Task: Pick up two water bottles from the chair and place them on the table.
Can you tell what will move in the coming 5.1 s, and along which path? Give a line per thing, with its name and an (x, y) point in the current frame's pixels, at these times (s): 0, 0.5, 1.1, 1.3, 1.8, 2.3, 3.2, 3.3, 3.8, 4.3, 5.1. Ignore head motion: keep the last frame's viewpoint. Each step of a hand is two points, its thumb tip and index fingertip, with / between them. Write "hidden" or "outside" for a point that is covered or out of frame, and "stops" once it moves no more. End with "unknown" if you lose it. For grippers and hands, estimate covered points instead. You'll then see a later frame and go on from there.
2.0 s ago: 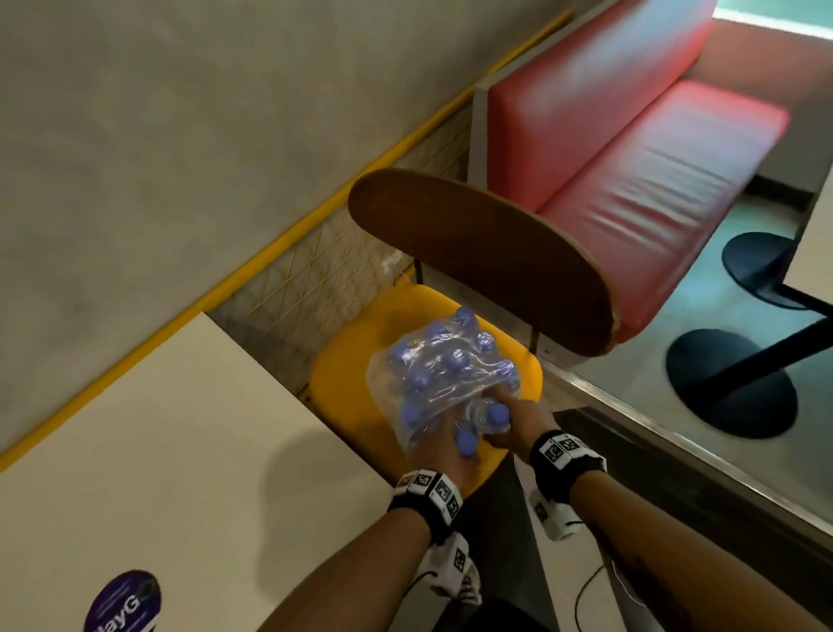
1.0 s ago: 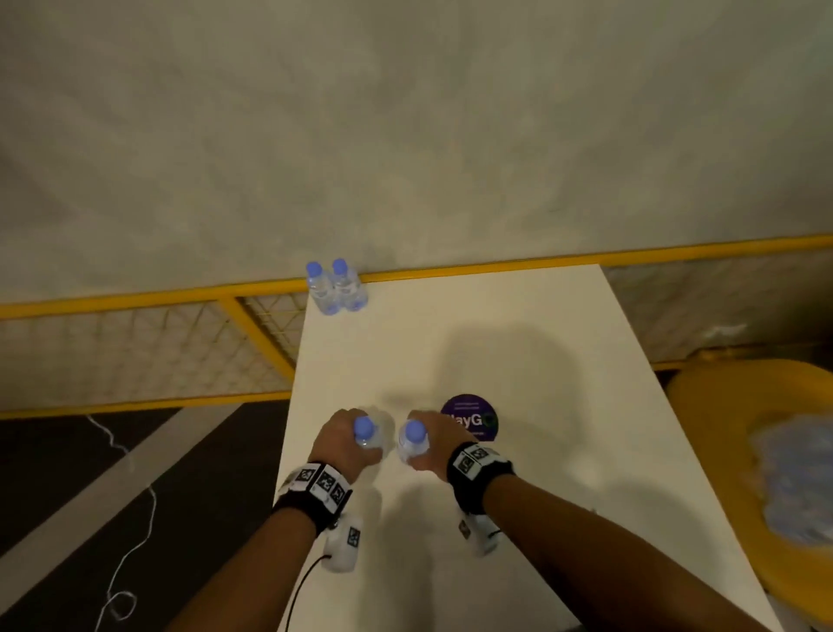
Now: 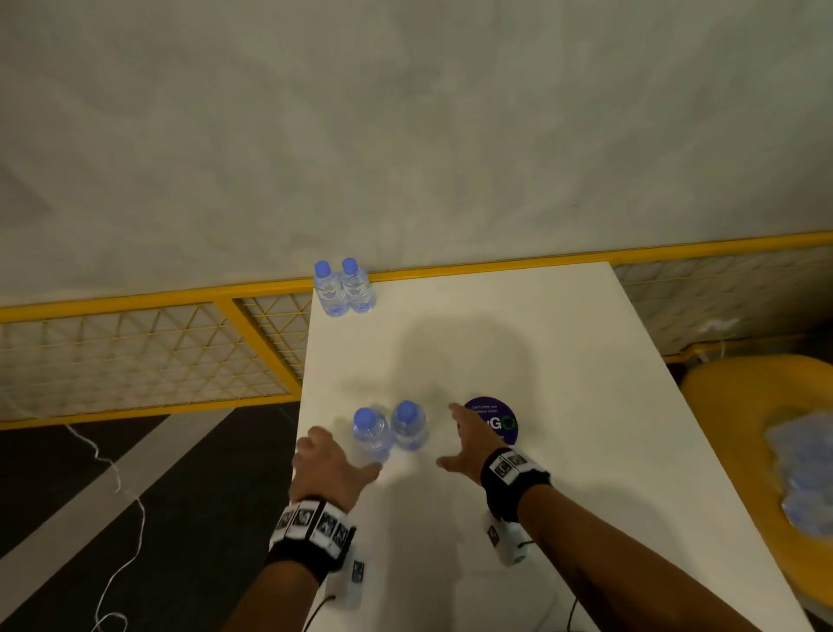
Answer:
small blue-capped water bottle: hidden hidden outside outside outside (742, 516) (445, 412) stops
small blue-capped water bottle: hidden hidden outside outside outside (827, 580) (483, 424) (479, 421) (475, 414) stops
left hand: (383, 467)/(325, 438) (687, 569)/(662, 548) outside outside outside (759, 557)/(737, 508) (462, 447)/(445, 408) (458, 447)/(443, 407) (452, 432)/(438, 404) (489, 422)/(461, 390) outside
right hand: (436, 462)/(454, 404) (746, 560)/(749, 549) outside outside outside (828, 612)/(822, 560) (473, 442)/(481, 417) (471, 437)/(479, 413) (464, 433)/(473, 407) (516, 454)/(527, 416) outside

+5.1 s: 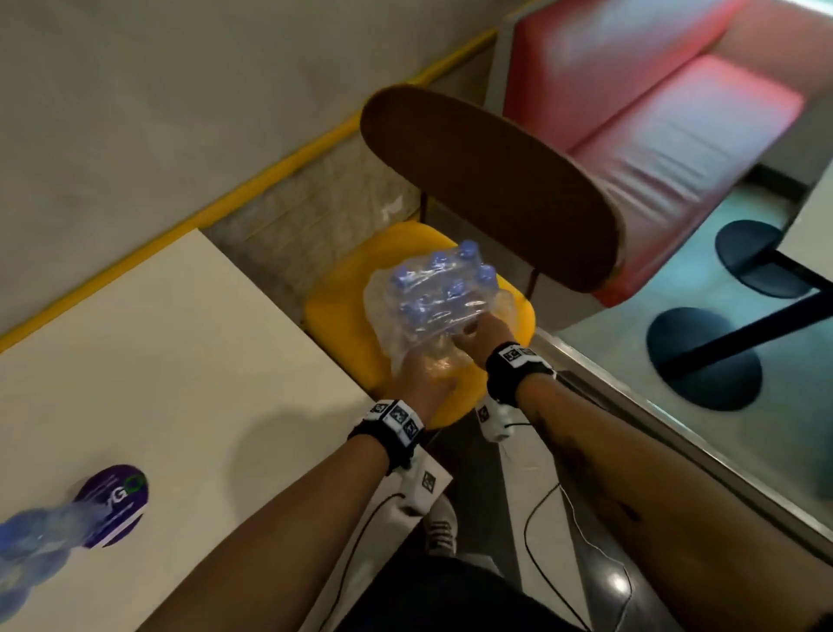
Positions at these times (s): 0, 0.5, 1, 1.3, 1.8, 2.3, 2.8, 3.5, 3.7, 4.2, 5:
small blue-capped water bottle: hidden (429, 325) (320, 444) outside outside outside stops
small blue-capped water bottle: hidden (461, 322) (386, 411) (176, 541) outside outside outside stops
small blue-capped water bottle: hidden hidden hidden hidden hidden hidden hidden hidden (403, 287) (417, 291) (270, 451)
small blue-capped water bottle: hidden hidden hidden hidden hidden hidden hidden hidden (485, 282) (467, 289) (356, 424)
left hand: (456, 374)/(446, 343) (444, 337)/(434, 338) (336, 465)/(325, 418) outside/(81, 614) outside outside outside (430, 428)/(414, 394) (457, 352)/(435, 342) (423, 332)/(418, 313) (305, 468)/(280, 443)
right hand: (451, 335)/(463, 330) (453, 338)/(460, 317) (383, 437)/(384, 402) (182, 578)/(179, 531) outside outside outside/(33, 613) (442, 377)/(459, 348) (463, 338)/(477, 321) (453, 301)/(466, 299) (356, 454)/(363, 416)

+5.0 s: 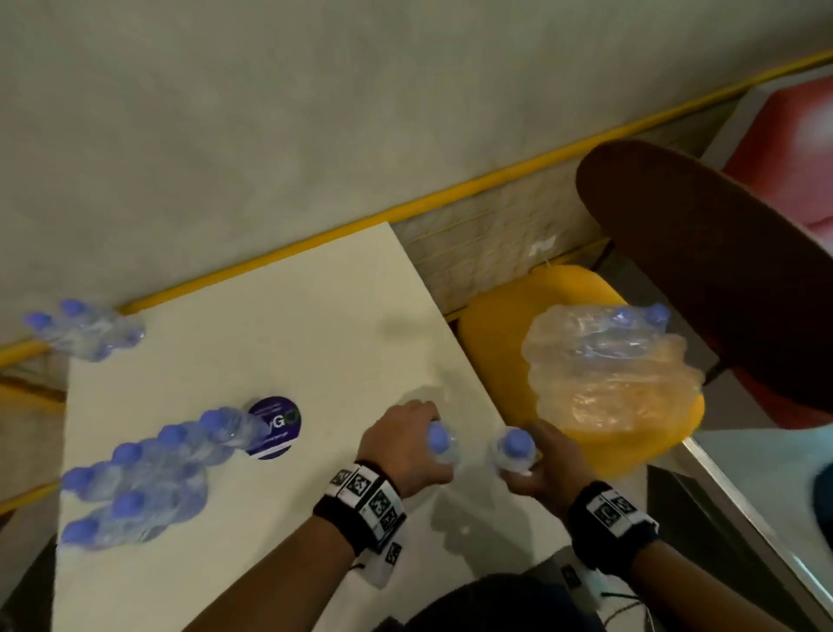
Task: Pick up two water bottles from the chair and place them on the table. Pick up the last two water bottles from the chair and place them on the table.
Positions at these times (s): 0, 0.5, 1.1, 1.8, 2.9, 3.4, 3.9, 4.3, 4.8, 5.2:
small blue-capped water bottle: (441, 443) (157, 499) (160, 499) (156, 495) hidden hidden hidden hidden hidden (252, 464)
small blue-capped water bottle: (514, 450) (244, 489) (215, 472) (230, 469) hidden hidden hidden hidden hidden (247, 469)
small blue-capped water bottle: hidden hidden hidden hidden (617, 325) (618, 329) (602, 342) (609, 388) (591, 391) (492, 402)
small blue-capped water bottle: hidden hidden hidden hidden (639, 323) (639, 323) (633, 341) (584, 328) (547, 346) (588, 400)
clear plastic bottle-pack wrap: (609, 369) (609, 369) (609, 369) (609, 369) (609, 369) (609, 369) (578, 359) (584, 352) (591, 350) (614, 372)
left hand: (456, 471)/(436, 437) (199, 513)/(178, 493) (203, 507)/(183, 491) (209, 502)/(181, 470) (617, 422)/(596, 388) (575, 397)/(599, 362) (630, 370)/(600, 369) (608, 398)/(605, 388) (603, 419)/(604, 386) (507, 431)/(502, 402)
right hand: (500, 477)/(510, 442) (247, 519)/(258, 473) (225, 497)/(229, 471) (235, 495)/(243, 456) (623, 386)/(627, 380) (635, 377)/(636, 378) (622, 350)/(627, 360) (636, 383)/(643, 354) (585, 376)/(589, 370) (591, 440)/(591, 410)

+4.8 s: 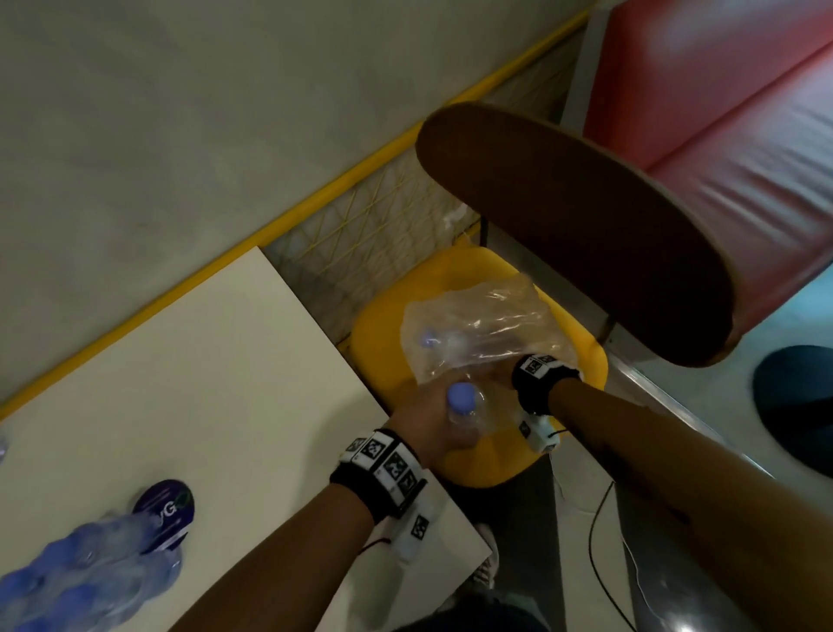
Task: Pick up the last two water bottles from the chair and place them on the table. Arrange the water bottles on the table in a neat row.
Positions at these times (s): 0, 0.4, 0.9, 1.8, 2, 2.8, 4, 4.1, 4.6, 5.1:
small blue-capped water bottle: (463, 404) (340, 460) (112, 509) (114, 526) (118, 526) (125, 522) stops
small blue-capped water bottle: (440, 347) (479, 401) (356, 508) (162, 549) (163, 548) (154, 557) (135, 559) stops
clear plastic bottle-pack wrap: (484, 339) (511, 358) (480, 400) (494, 381) stops
left hand: (478, 433)/(477, 392) (362, 489)/(353, 455) (132, 531)/(121, 507) (113, 556)/(103, 537) (113, 558)/(103, 539) (99, 550)/(100, 493) outside outside outside outside
right hand: (473, 375)/(483, 363) (481, 450)/(481, 414) (340, 565)/(342, 523) (150, 589)/(156, 549) (153, 584)/(161, 550) (151, 603)/(169, 543) outside outside outside outside

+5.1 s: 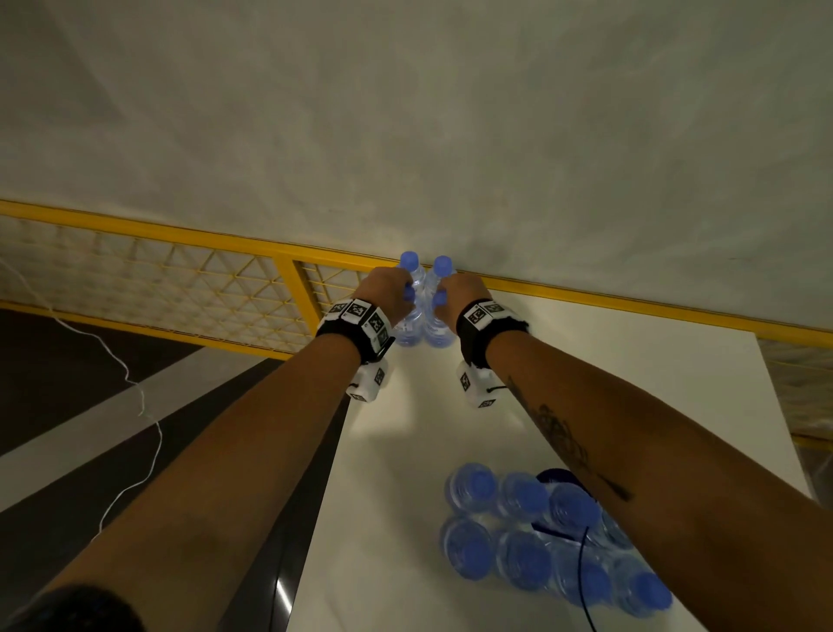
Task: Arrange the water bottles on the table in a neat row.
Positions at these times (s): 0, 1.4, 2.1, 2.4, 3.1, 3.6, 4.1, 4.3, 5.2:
small blue-capped water bottle: (409, 322) (400, 307) stops
small blue-capped water bottle: (471, 489) (483, 488) (495, 305) (483, 295) (482, 281) stops
small blue-capped water bottle: (521, 496) (521, 496) (521, 496) (521, 496) (521, 496) (521, 496) (536, 502) (532, 503) (538, 314)
small blue-capped water bottle: (469, 546) (462, 546) (492, 376) (486, 341) (473, 322) (489, 333) stops
small blue-capped water bottle: (523, 558) (523, 558) (523, 558) (523, 558) (523, 558) (523, 558) (515, 556) (515, 560) (536, 399)
left hand: (406, 297)/(404, 296) (484, 489)/(482, 472) (504, 291)/(500, 285) (485, 276)/(483, 277) (487, 279)/(484, 274) (551, 407)/(546, 387) (543, 523)/(544, 485) (535, 519)/(541, 485) (550, 300)/(545, 285)
right hand: (440, 306)/(444, 294) (488, 572)/(471, 539) (497, 370)/(501, 343) (490, 329)/(492, 318) (475, 307)/(482, 292) (530, 470)/(532, 445) (545, 587)/(527, 552) (541, 580)/(526, 536) (556, 394)/(561, 379)

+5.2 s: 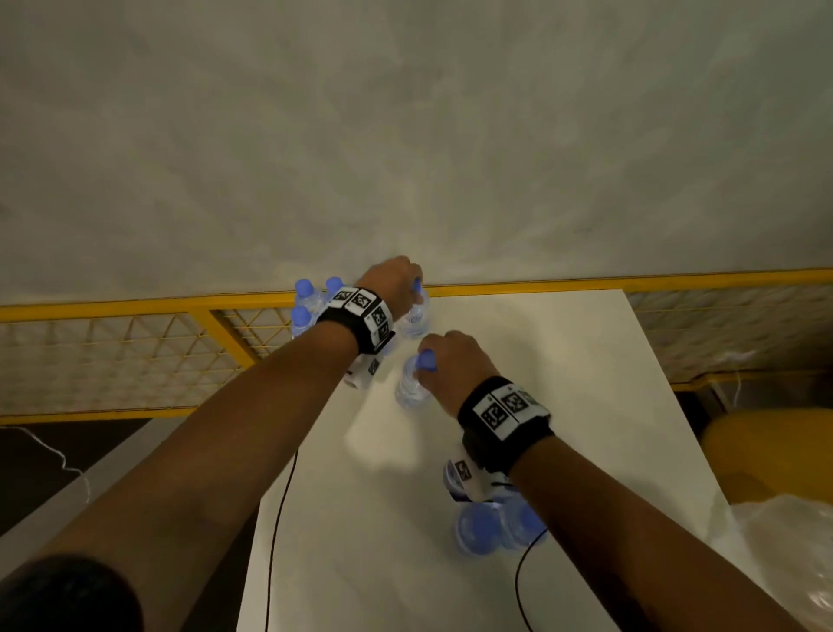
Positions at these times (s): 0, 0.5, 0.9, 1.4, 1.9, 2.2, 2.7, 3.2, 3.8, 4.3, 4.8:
small blue-capped water bottle: (415, 309) (405, 295) (408, 295) (406, 289) (406, 294) (406, 294) (406, 294) hidden hidden hidden hidden
small blue-capped water bottle: (459, 480) (459, 480) (459, 480) (459, 480) (459, 480) (475, 471) (470, 447) (443, 312) (437, 294) stops
small blue-capped water bottle: (415, 379) (408, 333) (405, 336) (404, 329) (408, 331) (408, 331) (408, 331) hidden hidden hidden hidden
small blue-capped water bottle: (482, 528) (482, 528) (482, 528) (482, 528) (482, 528) (473, 529) (470, 521) (450, 374) (435, 339) (434, 336) (440, 329)
left hand: (419, 295)/(415, 283) (400, 286)/(401, 288) (409, 290)/(407, 293) (406, 289)/(410, 270) (468, 415)/(467, 398) (492, 484)/(481, 474) (472, 437)/(471, 419) (451, 301)/(447, 292) (439, 290)/(437, 291) (436, 289)/(437, 291) (437, 290)/(445, 267)
right hand: (418, 368)/(425, 357) (410, 322)/(410, 317) (405, 307)/(401, 285) (403, 324)/(411, 301) (457, 467)/(454, 451) (478, 525)/(466, 507) (484, 518)/(474, 500) (449, 361)/(454, 355) (438, 318)/(436, 307) (437, 307)/(434, 297) (447, 343)/(454, 326)

